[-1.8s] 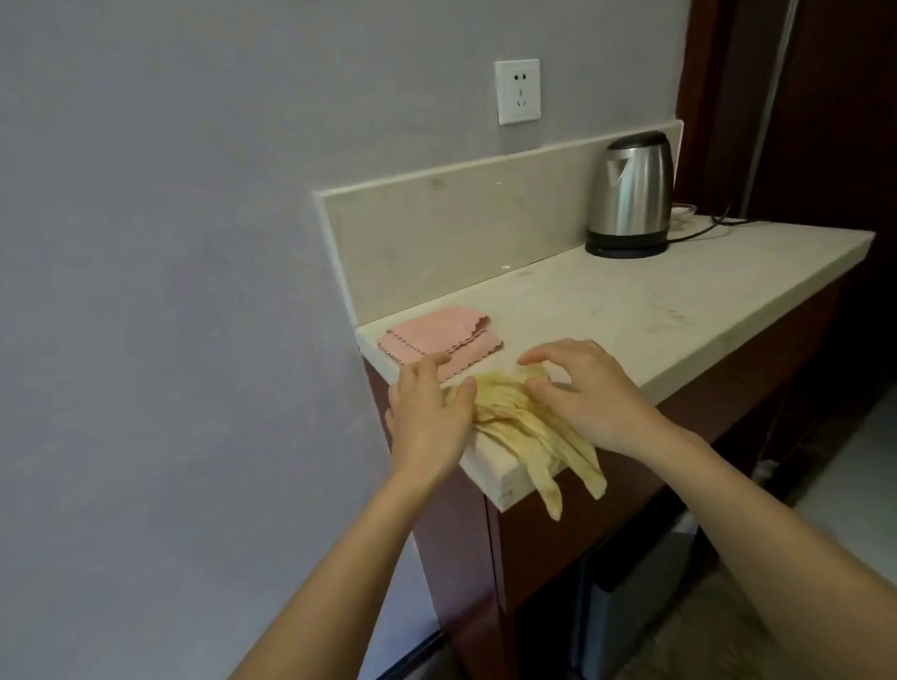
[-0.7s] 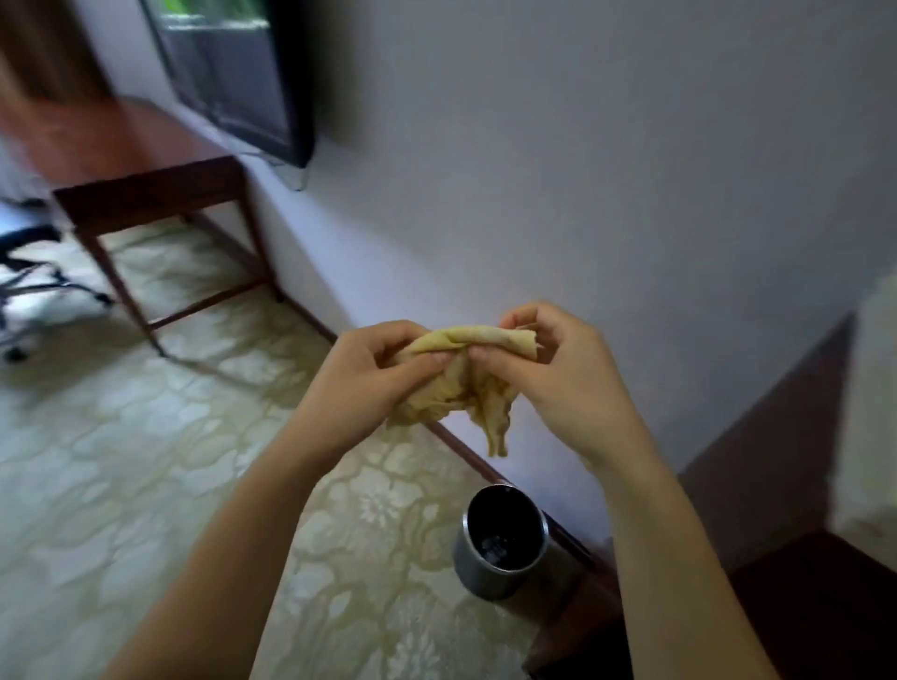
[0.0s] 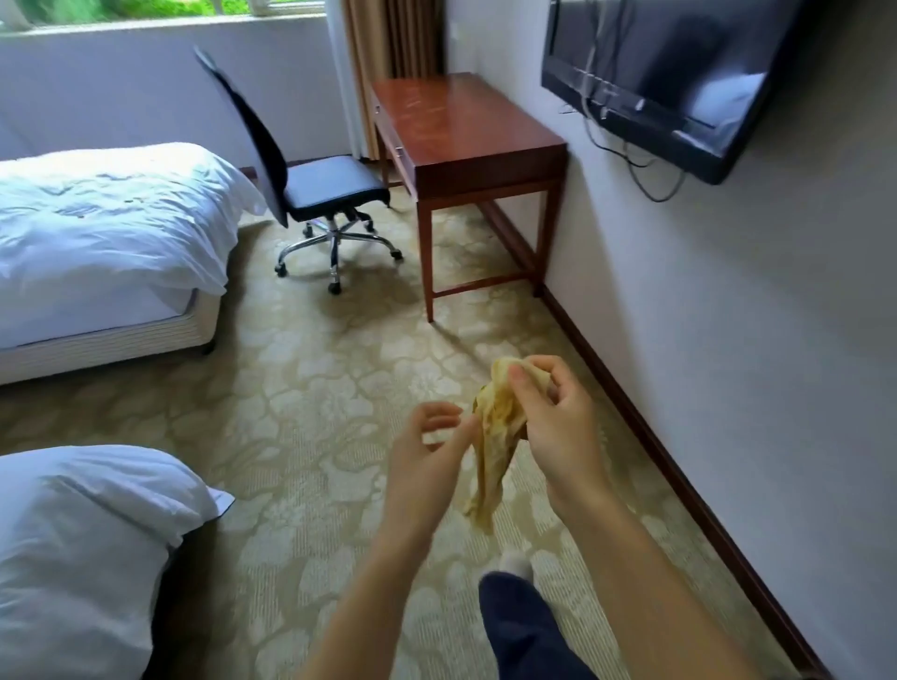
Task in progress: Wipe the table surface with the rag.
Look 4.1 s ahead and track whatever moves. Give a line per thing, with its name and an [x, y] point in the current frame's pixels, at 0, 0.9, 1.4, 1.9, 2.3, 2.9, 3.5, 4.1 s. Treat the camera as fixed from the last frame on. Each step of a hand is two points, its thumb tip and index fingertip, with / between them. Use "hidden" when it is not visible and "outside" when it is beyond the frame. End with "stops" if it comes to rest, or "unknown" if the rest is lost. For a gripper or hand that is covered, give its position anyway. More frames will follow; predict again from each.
yellow cleaning rag: [500, 418] [398, 146] [401, 97] [435, 88] [451, 91] [468, 117] [427, 158] [440, 137]
left hand: [478, 414]/[467, 409] [378, 140]/[379, 126] [400, 110]/[404, 98] [434, 88]/[439, 85] [446, 93]/[454, 92] [423, 123]/[422, 126] [427, 163]/[403, 155] [416, 169]/[404, 154]
right hand: [510, 363]/[508, 370] [409, 117]/[403, 119] [399, 90]/[401, 92] [431, 77]/[435, 85] [454, 86]/[440, 93] [463, 117]/[464, 124] [433, 169]/[420, 159] [427, 145]/[427, 142]

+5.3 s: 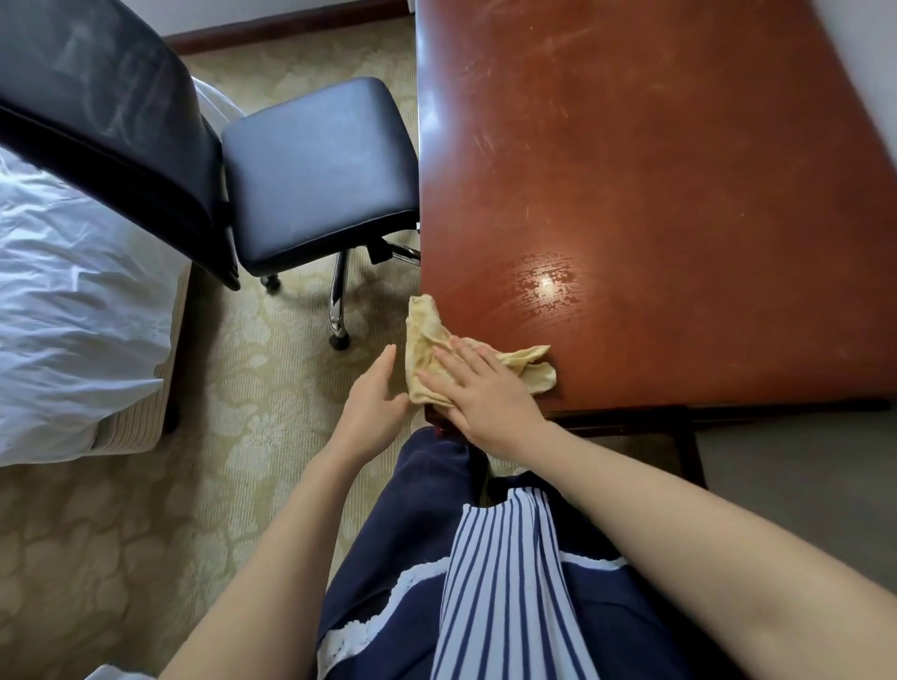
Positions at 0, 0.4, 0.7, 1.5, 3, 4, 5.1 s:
yellow cleaning rag: [455, 358] [638, 366] [802, 325] [679, 350] outside [753, 329] outside
left hand: [405, 392]/[391, 342] [474, 381]/[466, 325] [523, 368]/[525, 309] [605, 352]/[626, 271] [622, 381]/[615, 263] stops
right hand: [448, 404]/[427, 367] [640, 405]/[629, 371] [758, 343]/[774, 320] [655, 399]/[662, 354] [884, 303]/outside [798, 291]/[776, 308] [875, 312]/[894, 293]

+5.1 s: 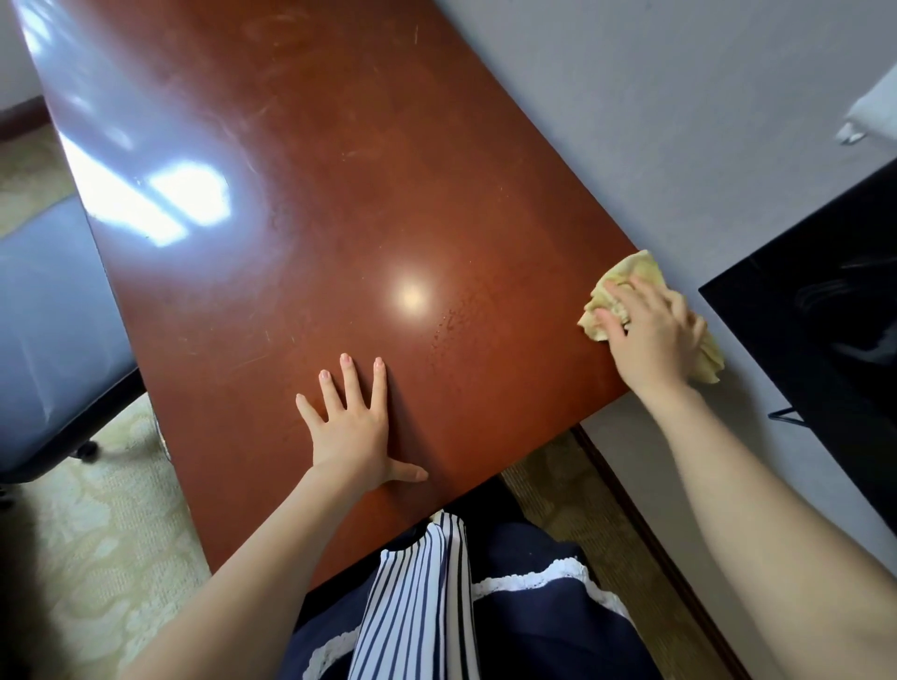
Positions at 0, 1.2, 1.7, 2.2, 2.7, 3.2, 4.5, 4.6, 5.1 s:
yellow cleaning rag: [638, 301] [564, 280] [376, 433] [424, 338] [231, 391] [298, 414] [320, 391] [334, 354] [338, 296]
left hand: [428, 471]/[371, 354] [313, 471]/[212, 403] [261, 443]/[164, 417] [244, 457]/[169, 425] [230, 471]/[166, 426] [269, 488]/[158, 426] [153, 498]/[152, 420] [158, 491]/[153, 418] [126, 437]/[143, 388]
right hand: [601, 310]/[609, 285] [515, 274]/[523, 252] [360, 486]/[345, 462] [393, 346]/[389, 319] [200, 430]/[185, 404] [309, 442]/[278, 445] [331, 430]/[305, 421] [340, 399]/[310, 388] [291, 290]/[303, 271]

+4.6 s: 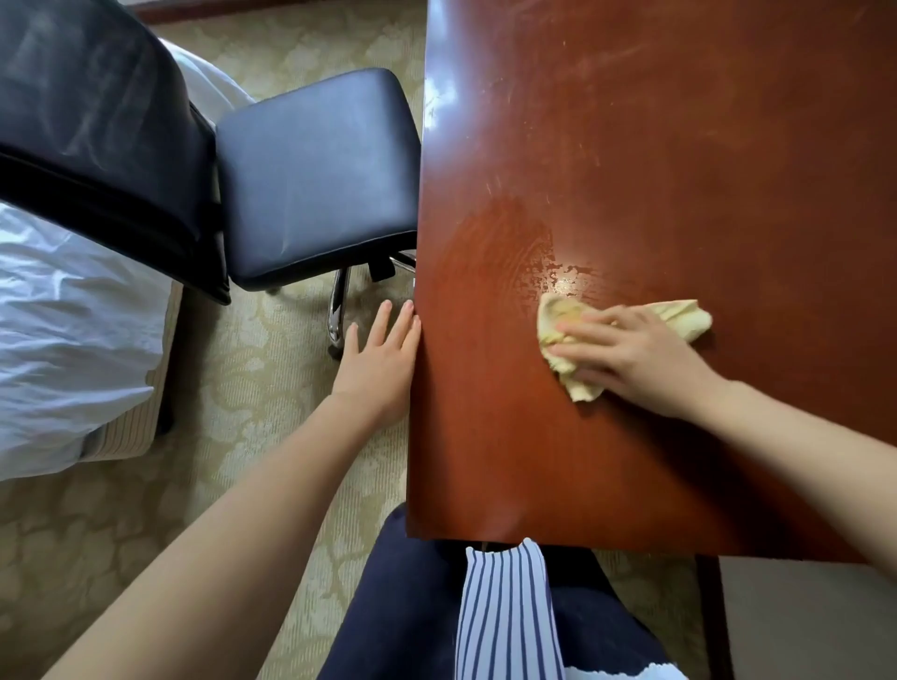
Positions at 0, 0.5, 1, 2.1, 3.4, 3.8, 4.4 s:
yellow cleaning rag: [600, 336] [632, 281] [443, 337] [798, 352] outside [744, 313] outside
left hand: [393, 372]/[414, 308] [393, 314]/[420, 278] [362, 283]/[409, 251] [587, 204]/[652, 190] [764, 230]/[804, 217] [768, 220]/[808, 206] [769, 223]/[809, 207]
right hand: [578, 381]/[558, 356] [587, 252]/[604, 238] [404, 338]/[409, 309] [786, 310]/[813, 305] outside [709, 284]/[719, 277] outside

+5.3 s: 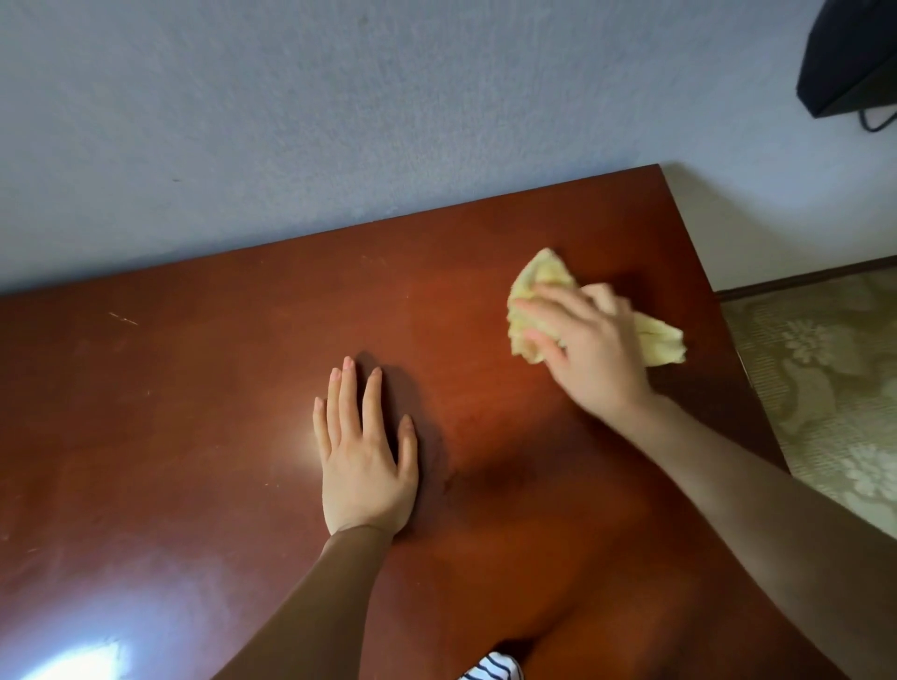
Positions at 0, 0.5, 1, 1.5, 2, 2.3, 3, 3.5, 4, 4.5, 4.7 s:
yellow cleaning rag: [569, 311] [649, 199] [472, 356] [396, 239] [455, 330] [532, 327] [418, 257] [560, 297] [555, 216] [514, 305] [596, 272]
right hand: [542, 325]/[530, 297] [609, 178]/[616, 166] [436, 398]/[415, 377] [357, 254]/[340, 237] [430, 377]/[403, 359] [508, 368]/[481, 345] [379, 291]/[352, 264] [518, 321]/[508, 287] [500, 224]/[495, 194] [478, 344]/[456, 319] [554, 289]/[540, 259]

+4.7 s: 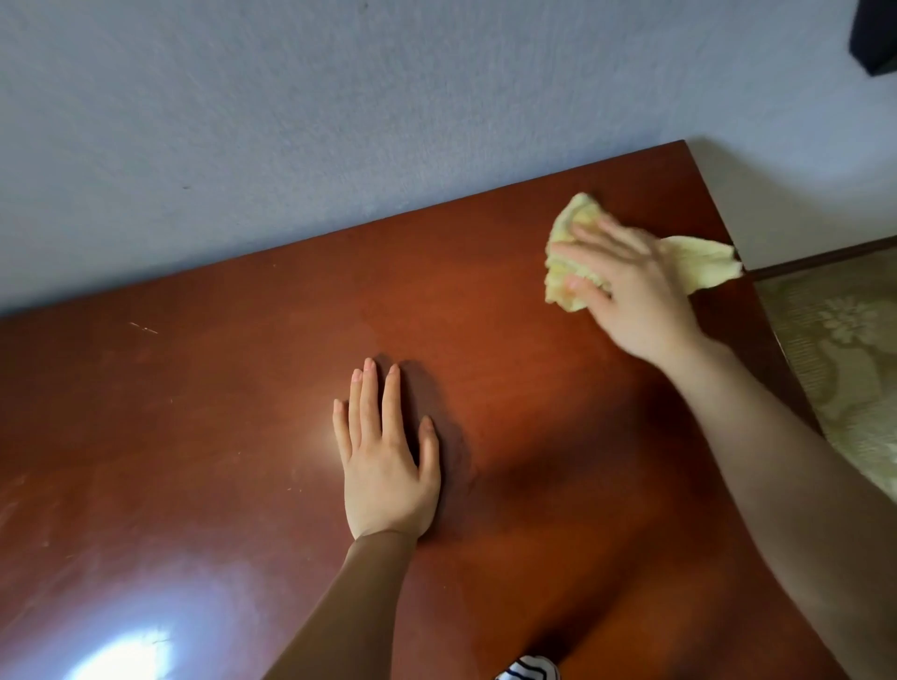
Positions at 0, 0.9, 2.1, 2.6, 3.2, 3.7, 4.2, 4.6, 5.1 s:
yellow cleaning rag: [617, 258] [535, 322] [453, 371] [534, 584] [463, 426] outside outside [470, 549] outside
left hand: [420, 412]/[389, 362] [406, 408]/[387, 362] [413, 454]/[379, 395] [409, 675]/[367, 618] outside outside outside outside outside
right hand: [572, 278]/[556, 247] [492, 365]/[468, 333] [426, 422]/[399, 396] [528, 658]/[479, 637] [420, 460]/[399, 411] outside outside [411, 574]/[392, 526] outside

